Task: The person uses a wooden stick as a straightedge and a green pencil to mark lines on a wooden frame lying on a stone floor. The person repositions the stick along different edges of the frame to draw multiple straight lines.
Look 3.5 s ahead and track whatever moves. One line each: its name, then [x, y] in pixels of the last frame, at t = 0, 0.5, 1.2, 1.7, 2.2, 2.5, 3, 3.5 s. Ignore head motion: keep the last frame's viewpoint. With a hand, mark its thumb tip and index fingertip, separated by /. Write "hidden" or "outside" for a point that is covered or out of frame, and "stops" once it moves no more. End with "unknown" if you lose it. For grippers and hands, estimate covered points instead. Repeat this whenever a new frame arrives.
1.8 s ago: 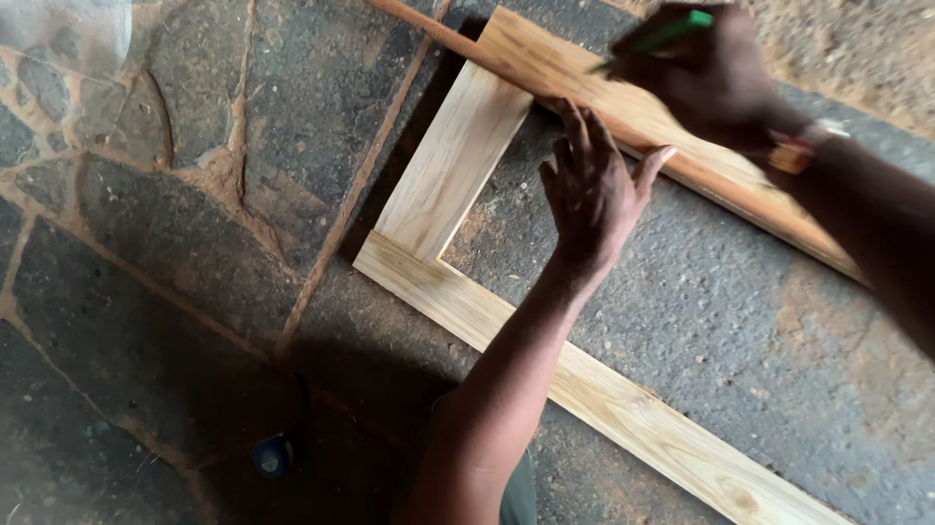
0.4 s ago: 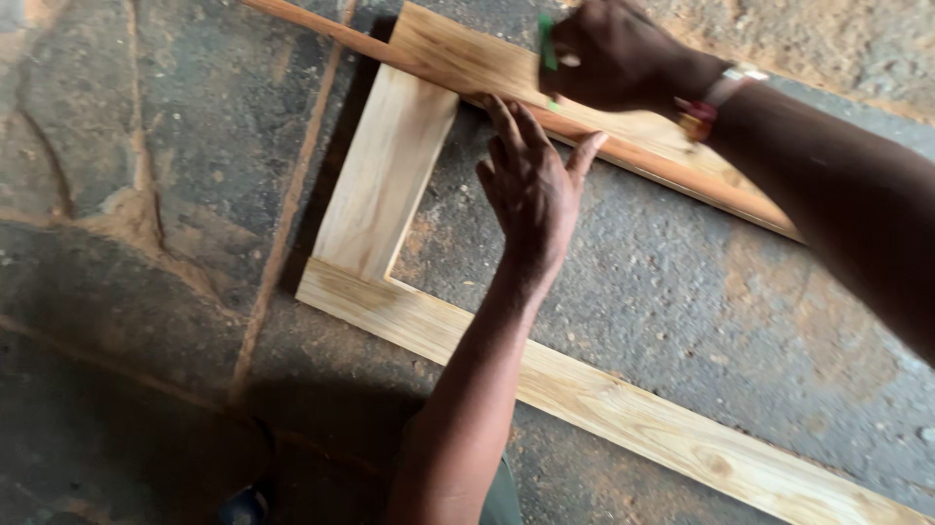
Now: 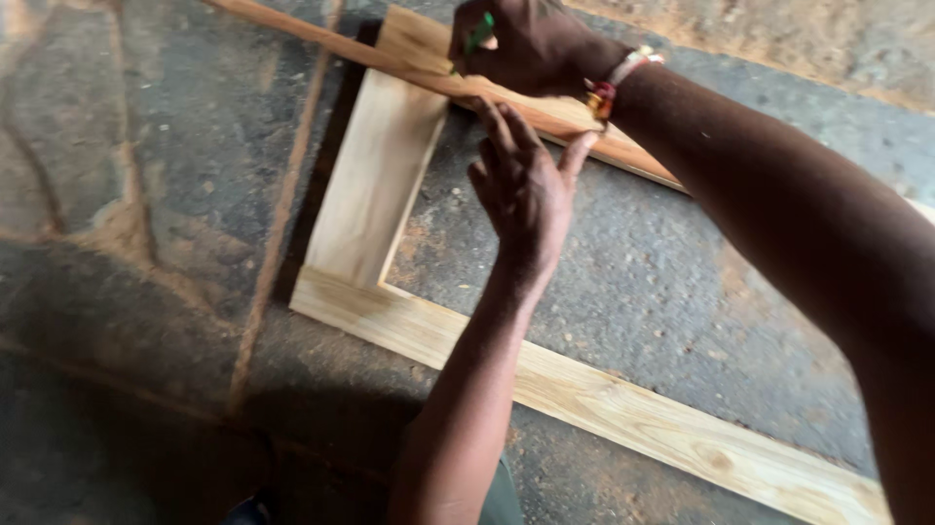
long thin wooden stick: [544, 120] [568, 141] [602, 155] [583, 178] [501, 203] [393, 217] [370, 220] [369, 236]
green pencil: [475, 41] [791, 174] [875, 252] [882, 284] [765, 352] [695, 393] [686, 382] [700, 391]
left hand: [591, 135]/[499, 106] [582, 141]/[489, 109] [572, 155]/[504, 101] [542, 164]/[544, 152] [491, 210]/[475, 196] [382, 249]/[358, 244] [365, 269]/[349, 263] [362, 354]/[343, 321]
right hand: [463, 61]/[464, 56] [761, 190]/[755, 181] [843, 264]/[846, 239] [855, 304]/[852, 291] unknown

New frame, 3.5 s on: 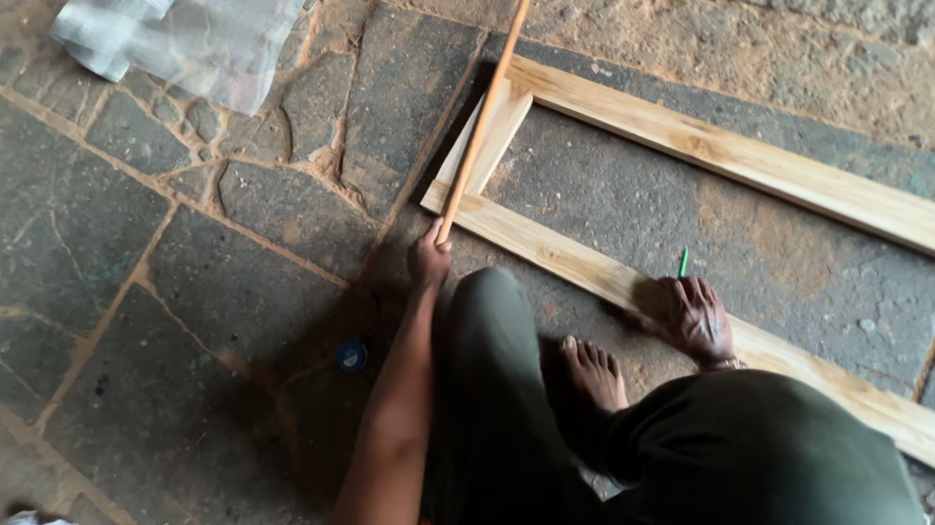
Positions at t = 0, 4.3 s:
long thin wooden stick: [470, 153] [484, 199]
left hand: [448, 238]/[441, 212] [522, 154]/[509, 144]

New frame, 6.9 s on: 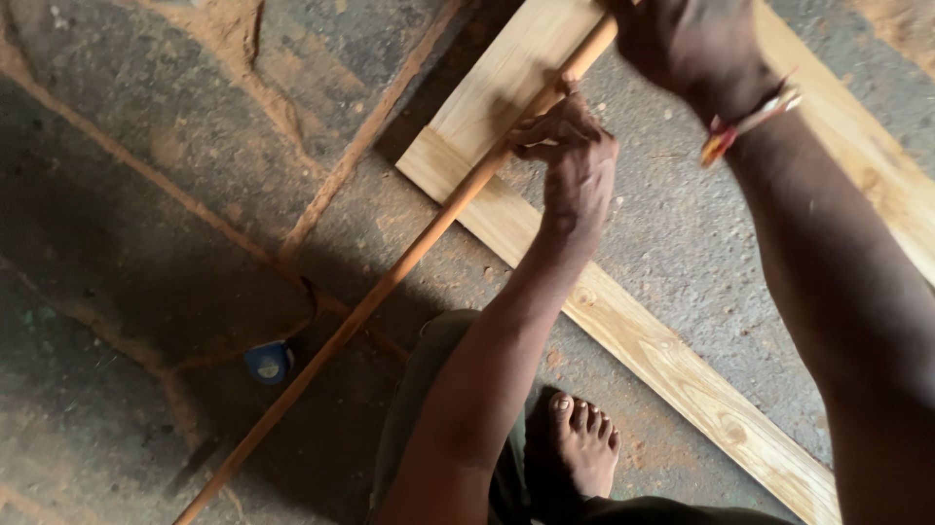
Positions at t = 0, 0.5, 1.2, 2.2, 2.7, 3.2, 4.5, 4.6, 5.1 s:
long thin wooden stick: [485, 169] [452, 210] [492, 201] [540, 254] [539, 258] [517, 243] [571, 266] [572, 267] [565, 263]
green pencil: [484, 139] [451, 177] [654, 53] [674, 335] [668, 343] [672, 338] hidden hidden [588, 307]
left hand: [564, 117]/[547, 89] [580, 108]/[566, 88] [427, 245]/[412, 231] [483, 213]/[486, 198] [482, 204]/[481, 200] [461, 170]/[462, 192] [507, 188]/[510, 189] stops
right hand: [622, 23]/[626, 15] [475, 151]/[452, 142] [645, 126]/[655, 121] [652, 359]/[661, 345] [644, 362]/[658, 351] [650, 368]/[658, 360] [534, 242]/[530, 262] [535, 238]/[532, 259] [627, 352]/[604, 351]

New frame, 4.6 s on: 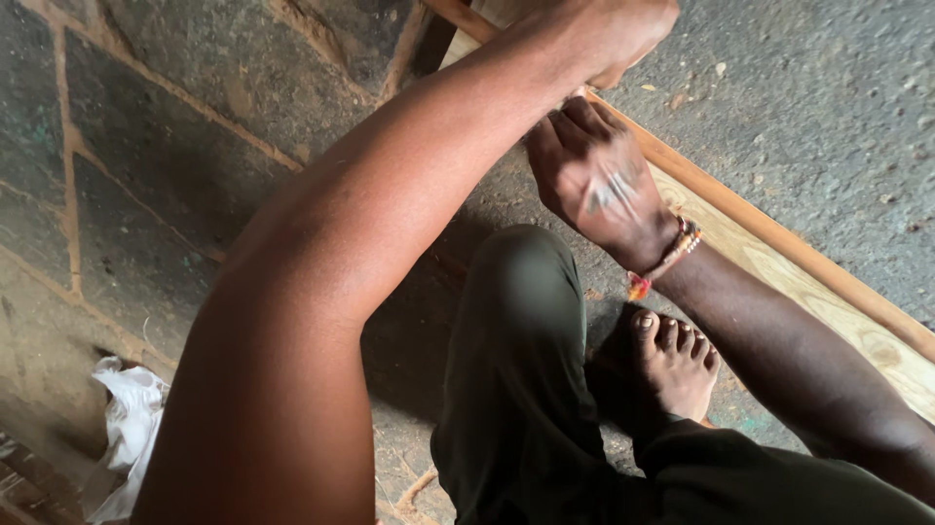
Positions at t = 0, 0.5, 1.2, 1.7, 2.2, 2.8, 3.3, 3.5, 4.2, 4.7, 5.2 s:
long thin wooden stick: [672, 162] [663, 157] [644, 150] [633, 150] [638, 163] [638, 168] [629, 160] [629, 159] [647, 178] [651, 179] [659, 186]
green pencil: hidden [687, 205] [706, 224] [722, 241] [898, 281] [891, 271] [827, 310] [722, 268] [848, 370] [673, 233] [845, 376]
left hand: [585, 75]/[589, 76] [583, 81]/[585, 78] [589, 81]/[590, 74] [571, 84]/[571, 75] [529, 88]/[538, 68] [680, 160]/[687, 178] [683, 190]/[695, 182] [690, 190]/[699, 181] [693, 183]/[690, 178] [701, 169]/[687, 175] [685, 157]/[680, 167]
right hand: [621, 130]/[618, 155] [739, 254]/[708, 256] [535, 189]/[525, 140] [716, 274]/[720, 257] [825, 300]/[841, 284] [819, 303]/[836, 284] [788, 343]/[830, 305] [704, 310]/[721, 282] [831, 361]/[838, 352] [657, 275]/[661, 244] [834, 375]/[847, 363]

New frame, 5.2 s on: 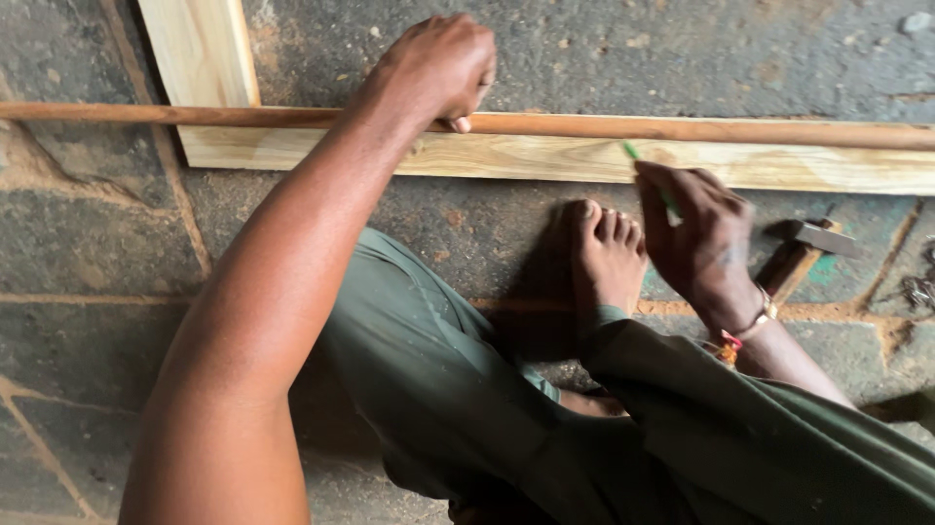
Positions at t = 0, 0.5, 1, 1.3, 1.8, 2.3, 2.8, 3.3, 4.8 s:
long thin wooden stick: [453, 122] [486, 123] [500, 123] [525, 124] [527, 125] [522, 127] [500, 123] [500, 122] [618, 122]
green pencil: [649, 176] [767, 108] [760, 100] [762, 95] [756, 91] [751, 93] [797, 163] [619, 182] [895, 93]
left hand: [455, 87]/[453, 98] [448, 106]/[447, 99] [442, 116]/[444, 101] [441, 115]/[445, 106] [437, 126]/[437, 114] [592, 115]/[593, 109] [603, 90]/[611, 97] [604, 86]/[611, 93] [583, 115]/[590, 107]
right hand: [644, 181]/[641, 165] [751, 136]/[738, 133] [744, 138]/[736, 130] [745, 138]/[741, 127] [738, 131]/[734, 130] [738, 133]/[734, 129] [762, 173]/[774, 146] [612, 197]/[610, 173] [844, 149]/[857, 120]

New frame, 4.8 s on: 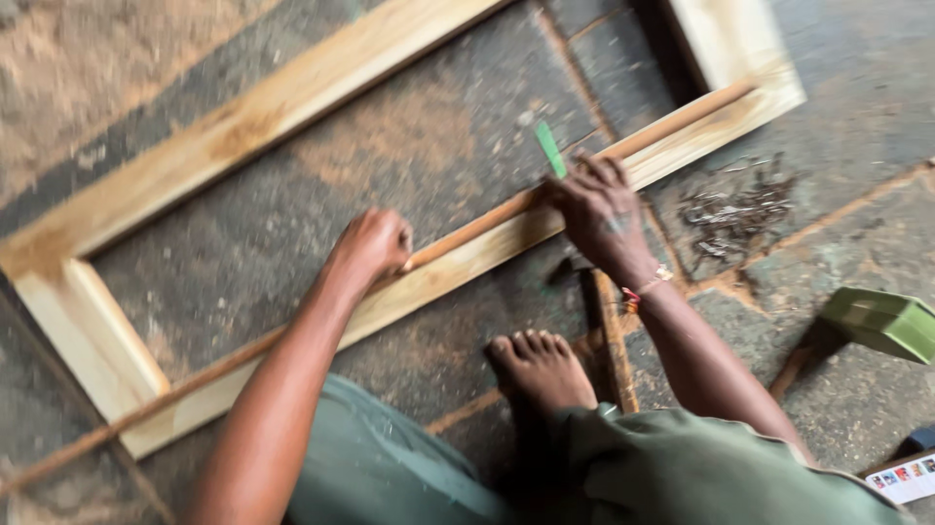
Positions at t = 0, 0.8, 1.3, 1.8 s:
long thin wooden stick: [412, 261] [420, 254] [434, 249] [413, 262]
green pencil: [552, 152] [535, 158] [551, 155] [530, 255]
left hand: [404, 262]/[404, 254] [387, 265]/[387, 252] [477, 223]/[474, 218] [471, 203]/[478, 209]
right hand: [558, 196]/[547, 177] [560, 194]/[538, 175] [559, 191]/[553, 177] [527, 261]/[518, 245]

